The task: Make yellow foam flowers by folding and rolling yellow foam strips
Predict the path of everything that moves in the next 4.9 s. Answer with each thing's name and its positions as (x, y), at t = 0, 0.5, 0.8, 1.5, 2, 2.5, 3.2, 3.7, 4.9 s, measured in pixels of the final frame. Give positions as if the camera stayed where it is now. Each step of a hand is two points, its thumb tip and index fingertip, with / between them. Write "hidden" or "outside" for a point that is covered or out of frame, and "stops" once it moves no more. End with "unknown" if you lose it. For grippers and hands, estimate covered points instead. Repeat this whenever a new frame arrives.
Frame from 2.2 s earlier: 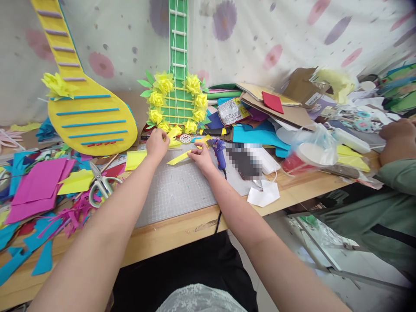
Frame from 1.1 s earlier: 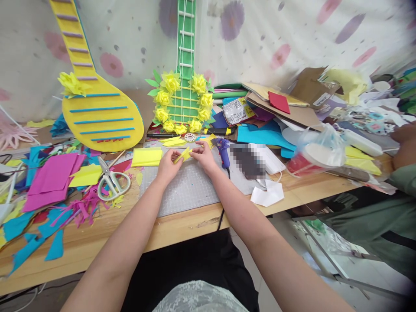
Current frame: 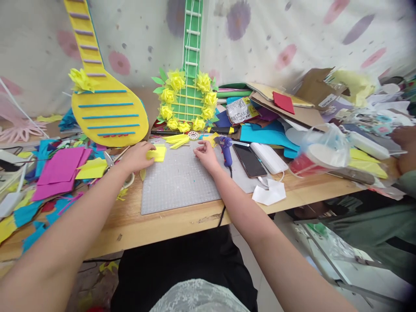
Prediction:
thin yellow foam sheet: (153, 153) (145, 134) (187, 153) (184, 156) stops
left hand: (153, 159)/(154, 151) (146, 138)/(147, 138) (183, 158)/(184, 160) (175, 160)/(176, 154) (173, 157)/(167, 149) (173, 158)/(166, 147) (173, 158)/(173, 157) (179, 159)/(174, 158) (182, 159)/(174, 157)
right hand: (194, 151)/(198, 144) (196, 151)/(198, 143) (198, 160)/(191, 141) (193, 159)/(191, 148) (195, 155)/(196, 148) (194, 155)/(196, 148) (194, 154)/(196, 149) (194, 153)/(194, 152) (198, 155)/(197, 152)

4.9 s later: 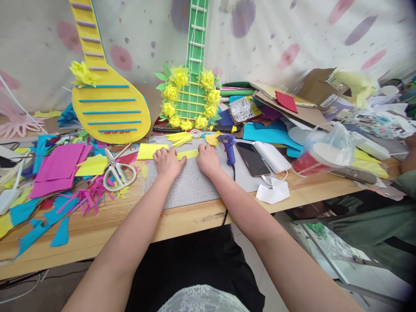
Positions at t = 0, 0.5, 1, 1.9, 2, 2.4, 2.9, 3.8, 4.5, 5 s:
left hand: (185, 157)/(176, 155) (184, 156)/(175, 155) (177, 159)/(170, 157) (182, 162)/(178, 151) (181, 162)/(179, 151) (181, 162)/(180, 151) (179, 158)/(177, 149) (177, 156)/(177, 151) (178, 161)/(178, 160) (178, 162)/(178, 160)
right hand: (201, 153)/(199, 150) (191, 154)/(185, 151) (191, 154)/(186, 153) (196, 154)/(187, 146) (194, 155)/(187, 145) (192, 157)/(183, 150) (192, 155)/(185, 144) (191, 156)/(185, 156) (186, 158)/(187, 159) (184, 157)/(187, 159)

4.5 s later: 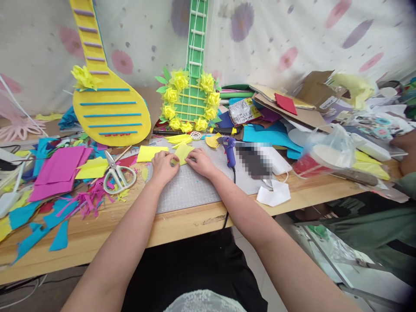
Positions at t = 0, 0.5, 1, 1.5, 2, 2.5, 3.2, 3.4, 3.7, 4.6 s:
right hand: (186, 160)/(187, 161) (184, 159)/(188, 161) (184, 159)/(189, 161) (183, 158)/(189, 160) (183, 158)/(189, 161) (186, 158)/(190, 157) (187, 160)/(189, 154) (191, 158)/(190, 154) (194, 157)/(190, 154) (198, 159)/(189, 153)

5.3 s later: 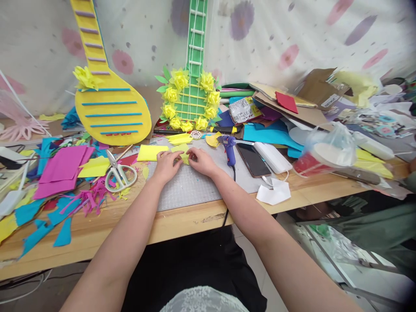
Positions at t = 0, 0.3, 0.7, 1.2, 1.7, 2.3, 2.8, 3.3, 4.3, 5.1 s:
left hand: (181, 160)/(184, 154) (183, 160)/(183, 151) (183, 160)/(184, 151) (182, 160)/(184, 158) (183, 160)/(184, 160) (184, 159)/(184, 160) (180, 159)/(182, 160) (174, 159)/(178, 157) (181, 161)/(181, 162) (172, 162)/(180, 155)

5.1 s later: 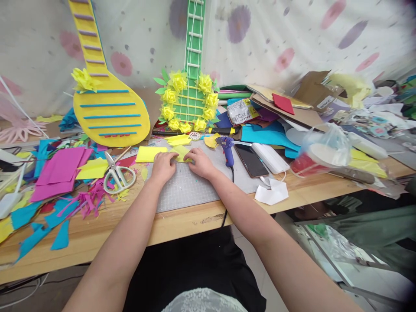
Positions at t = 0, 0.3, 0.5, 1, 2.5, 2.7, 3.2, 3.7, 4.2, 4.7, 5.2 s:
left hand: (171, 164)/(179, 156) (182, 165)/(185, 156) (171, 163)/(178, 153) (184, 163)/(185, 163) (180, 163)/(182, 157) (180, 162)/(182, 157) (180, 162)/(182, 157) (181, 162)/(182, 158) (180, 162)/(181, 158) (181, 161)/(182, 160) (181, 162)/(183, 162)

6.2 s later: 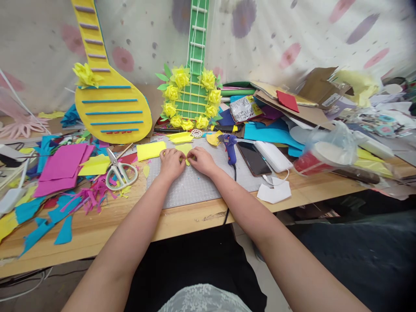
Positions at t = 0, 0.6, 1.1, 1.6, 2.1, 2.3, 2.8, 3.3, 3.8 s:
left hand: (183, 159)/(185, 160) (186, 161)/(185, 160) (183, 161)/(185, 160) (177, 161)/(184, 160) (174, 161)/(182, 154) (178, 159)/(181, 154) (178, 159)/(183, 152) (187, 164)/(187, 156) (191, 167)/(188, 155)
right hand: (190, 159)/(188, 158) (189, 159)/(188, 159) (189, 159)/(188, 159) (187, 162)/(188, 159) (194, 156)/(190, 155) (197, 154)/(192, 152) (191, 160)/(190, 155) (190, 163)/(189, 154) (194, 158)/(190, 153)

